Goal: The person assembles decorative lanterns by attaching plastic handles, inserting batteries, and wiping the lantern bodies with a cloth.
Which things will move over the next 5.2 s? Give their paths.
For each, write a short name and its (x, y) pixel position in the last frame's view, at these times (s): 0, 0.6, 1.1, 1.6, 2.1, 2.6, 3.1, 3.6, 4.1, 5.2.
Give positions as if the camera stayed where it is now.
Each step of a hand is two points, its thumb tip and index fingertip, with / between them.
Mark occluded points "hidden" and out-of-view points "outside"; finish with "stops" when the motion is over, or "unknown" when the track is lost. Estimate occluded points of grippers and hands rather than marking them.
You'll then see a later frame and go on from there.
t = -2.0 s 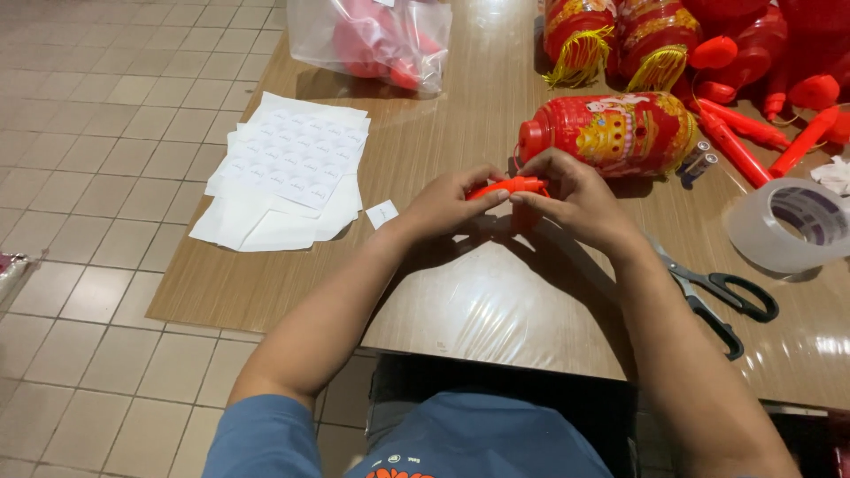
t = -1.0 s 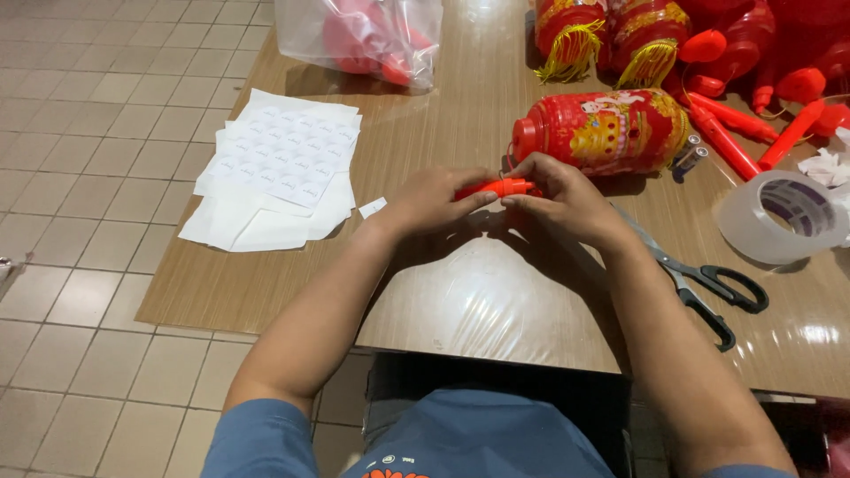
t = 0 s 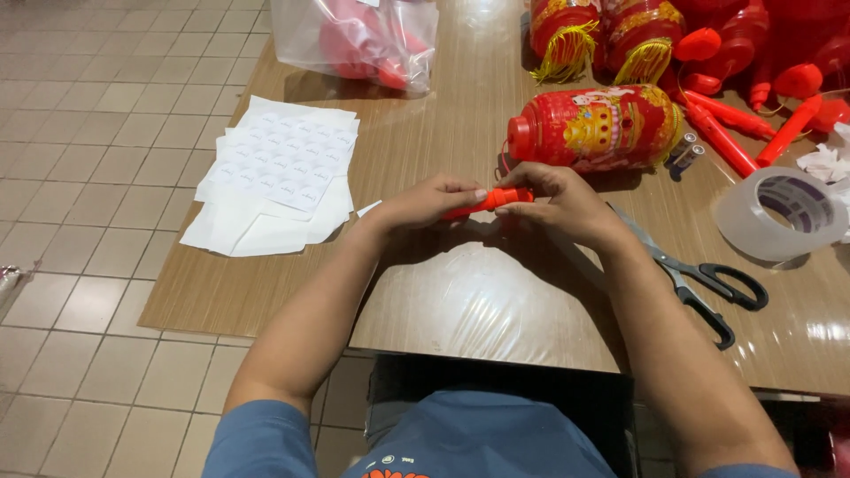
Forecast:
red plastic lantern handle: (475, 204) (476, 205) (482, 185) (480, 182) (478, 190) (475, 196) (482, 188) (482, 179) (479, 179) (479, 185)
left hand: (486, 196)/(496, 207) (488, 202)/(498, 202) (499, 198)/(500, 172) (490, 194)/(486, 181) (487, 194)/(489, 194) (493, 190)/(485, 214) (493, 205)/(490, 178) (474, 178)/(468, 192) (481, 187)/(479, 175) (488, 203)/(489, 172)
right hand: (501, 213)/(497, 188) (502, 214)/(499, 187) (503, 198)/(503, 169) (507, 190)/(501, 165) (504, 198)/(496, 177) (504, 199)/(496, 182) (501, 174)/(499, 189) (510, 167)/(507, 185) (507, 176)/(504, 175) (502, 170)/(506, 198)

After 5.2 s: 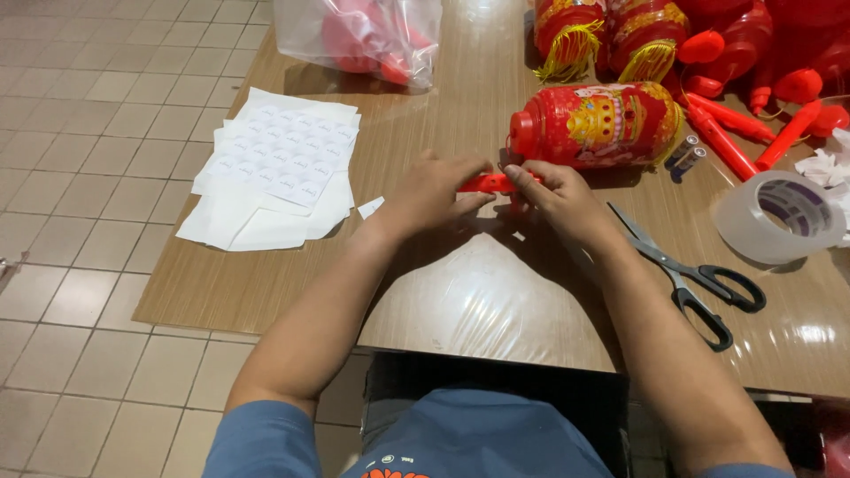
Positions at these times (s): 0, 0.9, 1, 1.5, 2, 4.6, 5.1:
red plastic lantern handle: (482, 183) (479, 183) (480, 180) (478, 184) (473, 171) (455, 196) (450, 203)
left hand: (491, 201)/(493, 171) (488, 189)/(483, 186) (487, 190)/(480, 179) (487, 192)/(483, 182) (483, 183)/(476, 164) (478, 221)/(474, 182) (408, 120)/(437, 121)
right hand: (507, 168)/(510, 197) (504, 175)/(505, 189) (505, 168)/(505, 191) (496, 179)/(497, 186) (501, 186)/(504, 152) unknown

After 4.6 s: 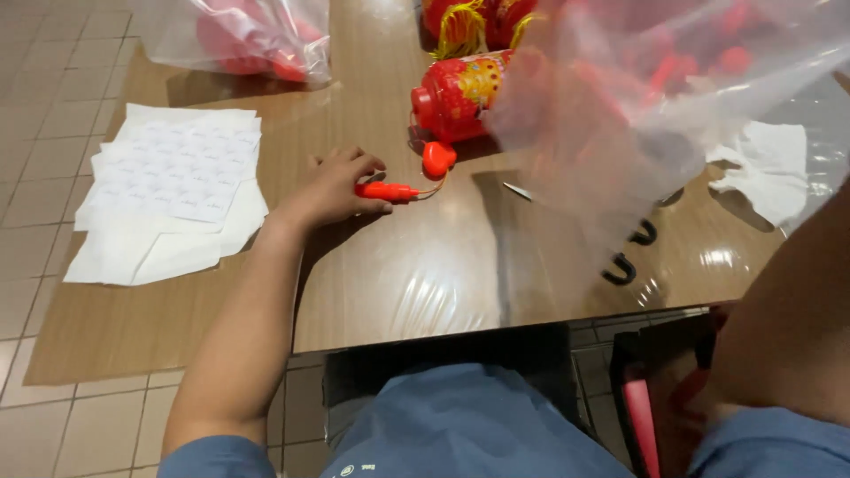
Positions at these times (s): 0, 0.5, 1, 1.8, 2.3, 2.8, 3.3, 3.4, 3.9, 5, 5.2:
red plastic lantern handle: (365, 190) (359, 198) (359, 198) (362, 232) (354, 301) (460, 168) (429, 139) (432, 144) (436, 155) (426, 137) (425, 135)
red heart-shaped lantern piece: (438, 159) (438, 159) (438, 159) (438, 159) (411, 217) (428, 213) hidden hidden hidden hidden hidden
empty clear plastic bag: hidden (355, 84) (355, 94) (309, 91) (318, 106) (327, 130) stops
crumpled white wiping cloth: (764, 166) (764, 166) (764, 166) (764, 166) (764, 166) (764, 166) (764, 166) (764, 166) (792, 155) (770, 62) (650, 39)
left hand: (393, 210)/(383, 173) (287, 119)/(325, 117) (254, 120)/(275, 106) (168, 129)/(181, 124) (244, 111)/(152, 108) (460, 219)/(467, 189) (422, 171)/(428, 163) (426, 175)/(431, 166) (431, 181)/(434, 174) (422, 171)/(425, 160) (424, 175)/(421, 153)

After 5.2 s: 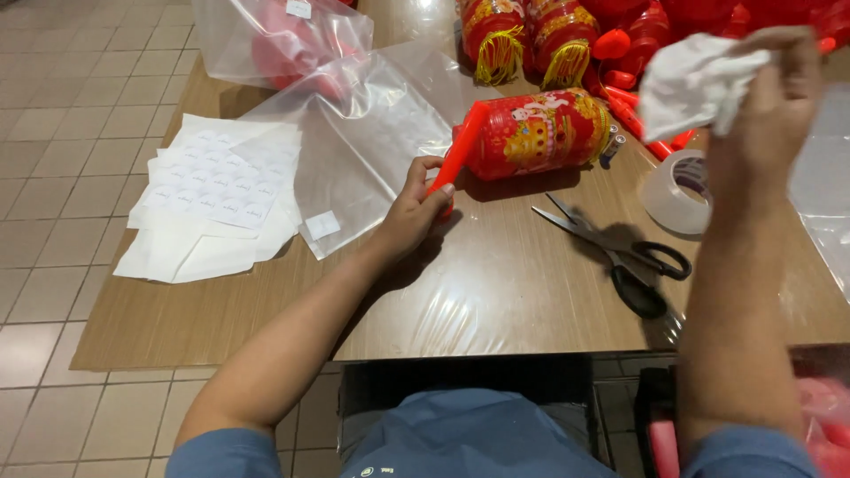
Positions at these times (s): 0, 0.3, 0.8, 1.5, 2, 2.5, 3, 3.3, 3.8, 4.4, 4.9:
red plastic lantern handle: (457, 151) (473, 156) (449, 213) (469, 175) (411, 145) (404, 161) (388, 227) (374, 236) (352, 249) stops
crumpled white wiping cloth: (697, 84) (439, 166) (469, 160) (518, 150) (485, 162) (480, 195) (512, 166) (467, 170) (455, 183) (458, 174) (485, 168)
left hand: (453, 190)/(452, 168) (457, 216)/(451, 185) (471, 230)/(457, 211) (457, 196)/(455, 171) (443, 170)/(441, 144) (452, 187)/(428, 145) (432, 224)/(435, 212) (442, 231)/(432, 212) (441, 221)/(440, 216) (438, 221)/(440, 217) (466, 215)/(454, 182)
right hand: (736, 76)/(733, 54) (449, 181)/(450, 178) (454, 169)/(459, 176) (518, 119)/(512, 139) (483, 164)/(480, 160) (447, 194)/(457, 195) (509, 134)/(492, 150) (478, 169)/(472, 153) (462, 194)/(447, 184) (470, 192)/(457, 183) (493, 160)/(494, 149)

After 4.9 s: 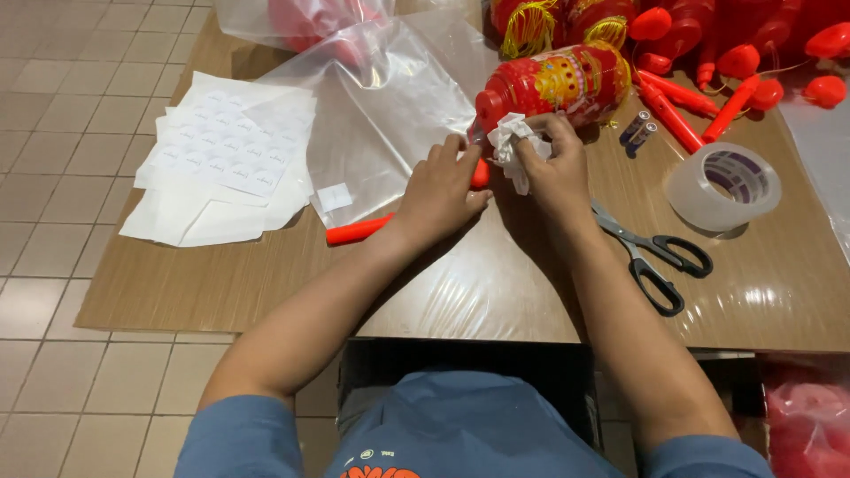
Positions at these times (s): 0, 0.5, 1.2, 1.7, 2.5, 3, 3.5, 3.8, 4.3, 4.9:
red and gold lantern body: (555, 89) (555, 89) (555, 89) (555, 89) (508, 134) (517, 143) (530, 150) (549, 148) (549, 152) (543, 157)
red heart-shaped lantern piece: (477, 173) (467, 161) (460, 160) (444, 178) (447, 243) stops
crumpled white wiping cloth: (515, 146) (515, 133) (531, 134) (573, 110) (556, 116) (563, 95) (532, 111) (485, 131) (508, 139) (523, 133)
left hand: (484, 196)/(474, 160) (465, 162)/(469, 139) (444, 150)/(465, 140) (447, 183)/(450, 170) (477, 192)/(443, 111) (485, 202)/(451, 119) (479, 208)/(471, 143) (479, 206)/(467, 130) (487, 222)/(472, 130) (467, 223)/(479, 137)
right hand: (519, 140)/(520, 128) (515, 143)/(516, 124) (529, 142)/(530, 123) (569, 128)/(576, 107) (555, 133)/(558, 109) (535, 115)/(534, 103) (515, 135)/(518, 109) (473, 158)/(476, 138) (507, 146)/(499, 119) (520, 126)/(517, 111)

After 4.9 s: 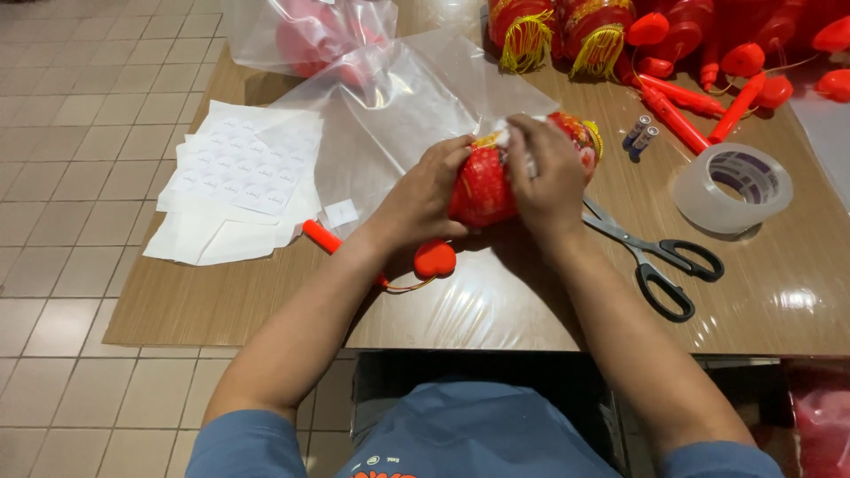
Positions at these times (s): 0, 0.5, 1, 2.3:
crumpled white wiping cloth: (515, 143) (485, 161) (486, 159) (566, 131)
left hand: (467, 232)/(473, 149) (484, 222)/(452, 136) (480, 230)/(458, 143) (490, 241)/(481, 148)
right hand: (511, 136)/(509, 122) (470, 161)/(468, 152) (470, 165)/(468, 158) (548, 117)/(542, 120)

